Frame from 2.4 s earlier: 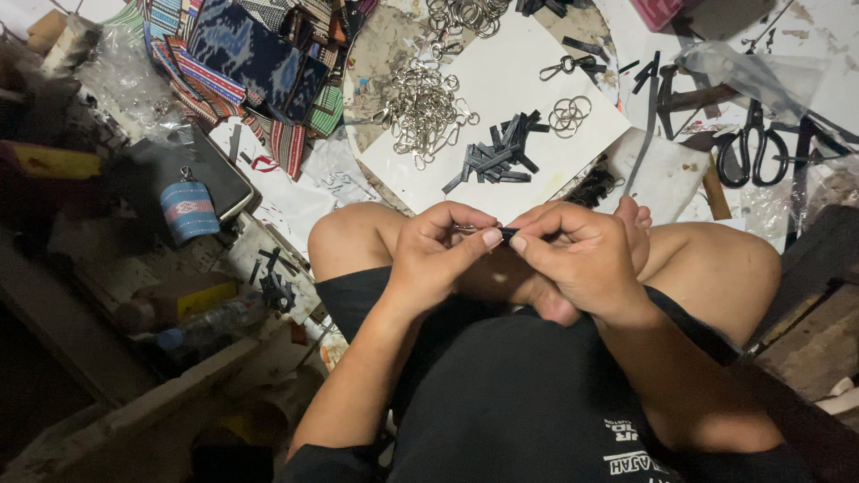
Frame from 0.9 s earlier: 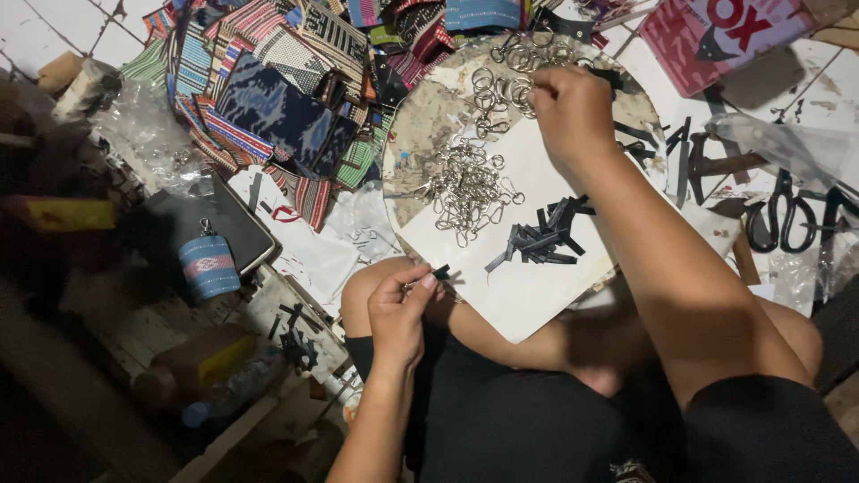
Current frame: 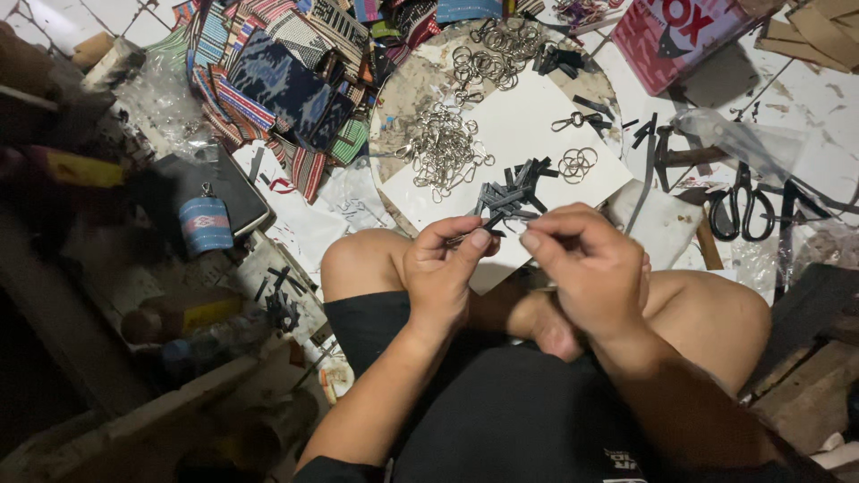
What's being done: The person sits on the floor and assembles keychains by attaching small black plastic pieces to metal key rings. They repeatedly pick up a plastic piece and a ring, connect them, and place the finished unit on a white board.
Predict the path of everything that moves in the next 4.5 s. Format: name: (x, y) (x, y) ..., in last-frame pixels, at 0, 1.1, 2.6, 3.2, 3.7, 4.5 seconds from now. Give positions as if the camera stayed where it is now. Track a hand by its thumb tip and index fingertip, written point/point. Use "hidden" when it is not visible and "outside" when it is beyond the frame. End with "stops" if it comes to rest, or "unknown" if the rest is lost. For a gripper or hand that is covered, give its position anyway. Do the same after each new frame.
silver swivel clasp: (460, 239) (466, 266) (487, 282) (506, 251) (506, 238) (501, 233)
small black strip: (493, 228) (507, 243) (525, 279) (522, 274) (523, 265) (516, 263)
metal key ring: (517, 225) (500, 262) (514, 292) (515, 268) (522, 255) (517, 254)
left hand: (483, 235)/(473, 221) (495, 255)/(482, 244) (517, 291)/(505, 272) (501, 253)/(498, 217) (513, 269)/(507, 255) (506, 261)/(496, 249)
right hand: (525, 235)/(535, 224) (500, 276)/(498, 275) (534, 293)/(537, 266) (523, 284)/(521, 287) (524, 273)/(524, 275) (515, 272)/(515, 271)

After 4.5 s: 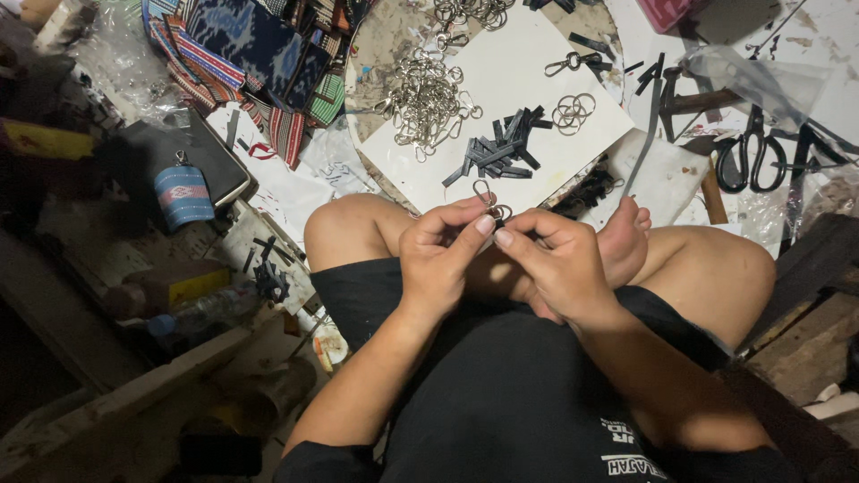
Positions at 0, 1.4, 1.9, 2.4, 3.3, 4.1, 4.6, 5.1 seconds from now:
silver swivel clasp: (483, 193) (485, 206) (495, 208) (509, 217) hidden hidden hidden hidden
small black strip: (499, 225) (502, 228) (523, 229) (523, 213) hidden hidden hidden hidden
silver swivel clasp: hidden hidden hidden hidden hidden hidden (357, 108) (425, 166)
left hand: (489, 224)/(479, 211) (494, 215)/(476, 210) (511, 222)/(478, 178) (506, 217)/(501, 195) (363, 203)/(341, 186) (375, 121)/(368, 102) (360, 112)/(357, 108) (424, 174)/(419, 164)
right hand: (498, 235)/(499, 234) (502, 233)/(505, 241) (510, 234)/(510, 239) (530, 223)/(525, 226) (591, 186)/(599, 189) (616, 173)/(621, 166) (634, 163)/(637, 153) (511, 157)/(503, 144)

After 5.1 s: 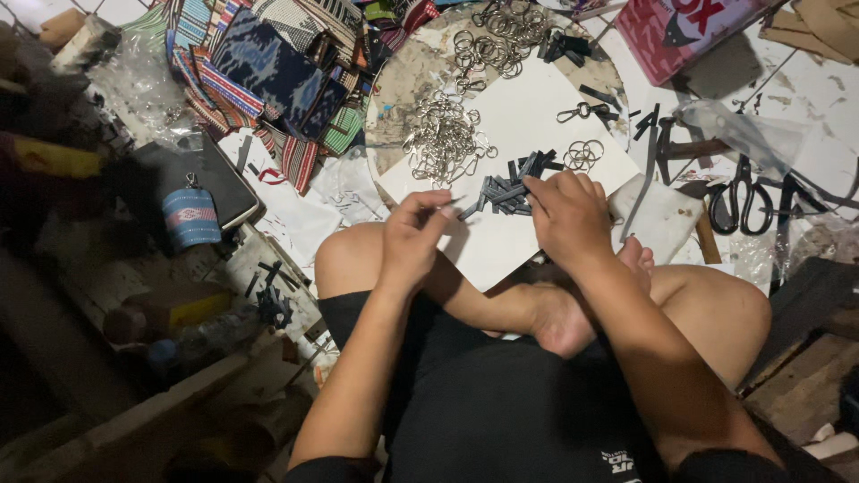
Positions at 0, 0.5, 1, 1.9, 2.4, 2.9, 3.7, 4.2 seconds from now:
silver swivel clasp: (452, 201) (475, 197) (479, 196) (485, 199) (493, 212) (488, 208) (479, 202) (485, 214)
small black strip: hidden hidden hidden hidden hidden (526, 188) (561, 192) (532, 223)
left hand: (452, 209)/(447, 200) (477, 204)/(477, 198) (482, 198)/(484, 195) (488, 202)/(489, 198) (504, 214)/(506, 207) (519, 226)/(520, 220) (481, 208)/(480, 197) (492, 224)/(492, 208)
right hand: (533, 196)/(526, 184) (504, 209)/(500, 196) (509, 207)/(508, 203) (539, 185)/(530, 176) (527, 194)/(524, 189) (529, 188)/(529, 187) (565, 194)/(566, 183) (546, 224)/(549, 217)

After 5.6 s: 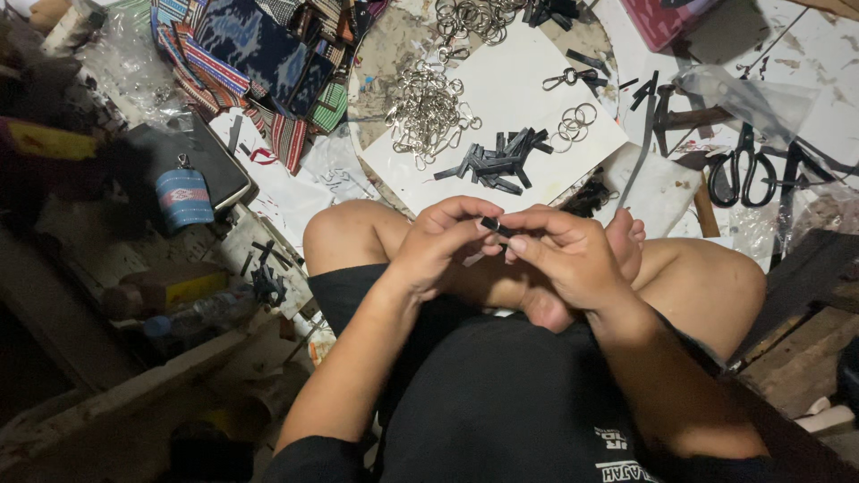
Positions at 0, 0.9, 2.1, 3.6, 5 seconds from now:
silver swivel clasp: (479, 229) (475, 232) (476, 226) (460, 234) (359, 209)
small black strip: (494, 225) (505, 238) (502, 230) (496, 239) (383, 202)
left hand: (489, 227)/(495, 214) (498, 236)/(497, 224) (487, 225)/(489, 208) (481, 243)/(479, 223) (372, 208)/(367, 201)
right hand: (508, 243)/(505, 225) (509, 237)/(508, 225) (510, 241)/(515, 241) (505, 245)/(509, 244) (474, 31)/(480, 10)

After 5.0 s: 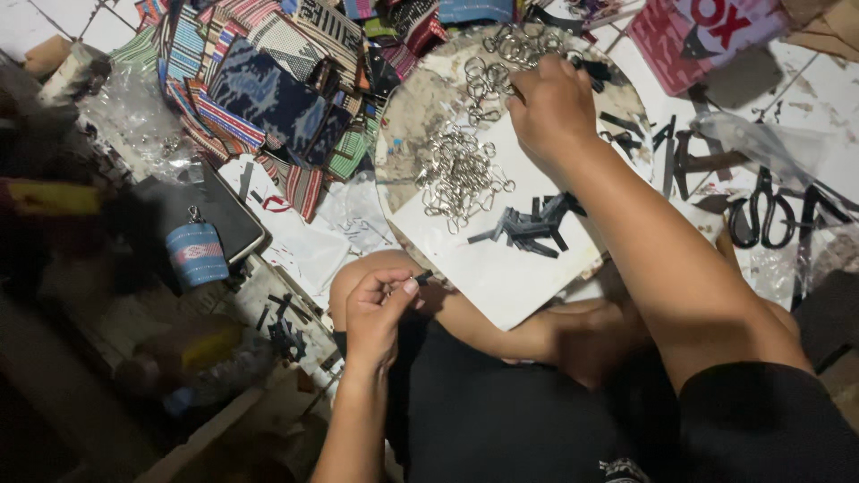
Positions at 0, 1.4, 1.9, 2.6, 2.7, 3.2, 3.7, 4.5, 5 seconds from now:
silver swivel clasp: (399, 284) hidden hidden hidden hidden (509, 343) (519, 349) (550, 287) (534, 277)
small black strip: (423, 276) (518, 274) (528, 288) (532, 305) (537, 311) (551, 330) (555, 343) (563, 303) (551, 307)
metal key ring: hidden (536, 281) (521, 313) (517, 319) (524, 323) (536, 343) (547, 352) (558, 295) (547, 295)
left hand: (412, 283)/(406, 275) (510, 282)/(496, 270) (518, 300)/(506, 290) (522, 315)/(507, 305) (524, 320)/(508, 311) (537, 338)/(517, 328) (552, 350)/(534, 339) (564, 325)/(540, 278) (535, 281)/(541, 279)
right hand: (509, 98)/(514, 76) (546, 291)/(555, 283) (539, 335)/(542, 339) (566, 332)/(574, 313) (558, 340)/(563, 306) (560, 338)/(561, 323) (564, 343)/(565, 333) (563, 318)/(560, 311) (556, 314)/(554, 304)

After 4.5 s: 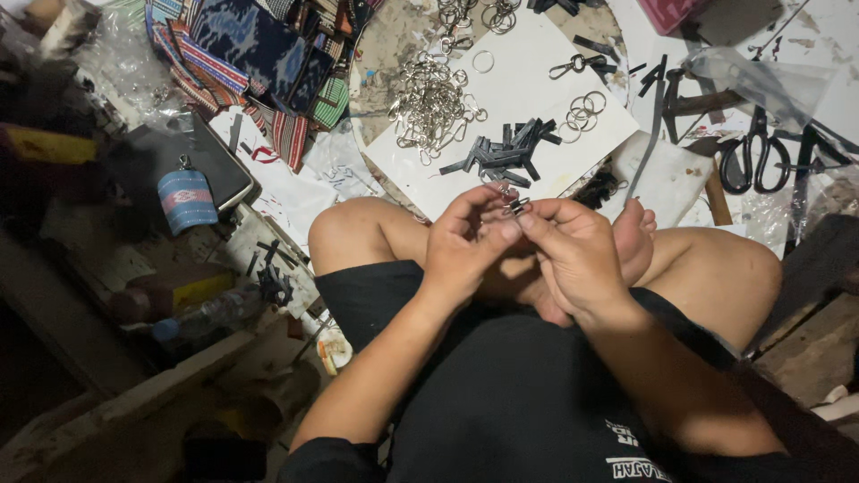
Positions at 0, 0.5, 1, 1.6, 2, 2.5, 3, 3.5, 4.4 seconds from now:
silver swivel clasp: (503, 192) (490, 186) (488, 194) (497, 191) (500, 187) (499, 192) (504, 205) (506, 207) (500, 217)
small black strip: (517, 208) (508, 218) (505, 225) (513, 215) (514, 214) (511, 223) (510, 233) (514, 230) (520, 237)
metal key ring: (511, 200) (503, 205) (500, 213) (513, 203) (513, 199) (510, 210) (509, 221) (512, 220) (514, 228)
left hand: (516, 229)/(499, 191) (489, 187)/(498, 189) (485, 191)/(490, 197) (499, 203)/(486, 191) (502, 200)/(488, 190) (488, 183)/(496, 181) (503, 194)/(507, 193) (504, 197)/(512, 193) (515, 244)/(507, 211)
right hand: (513, 219)/(513, 215) (512, 223)/(513, 217) (506, 233)/(509, 228) (516, 222)/(516, 221) (514, 223)/(514, 218) (513, 228)/(513, 227) (510, 243)/(513, 243) (513, 238)/(515, 239) (513, 247)/(520, 246)

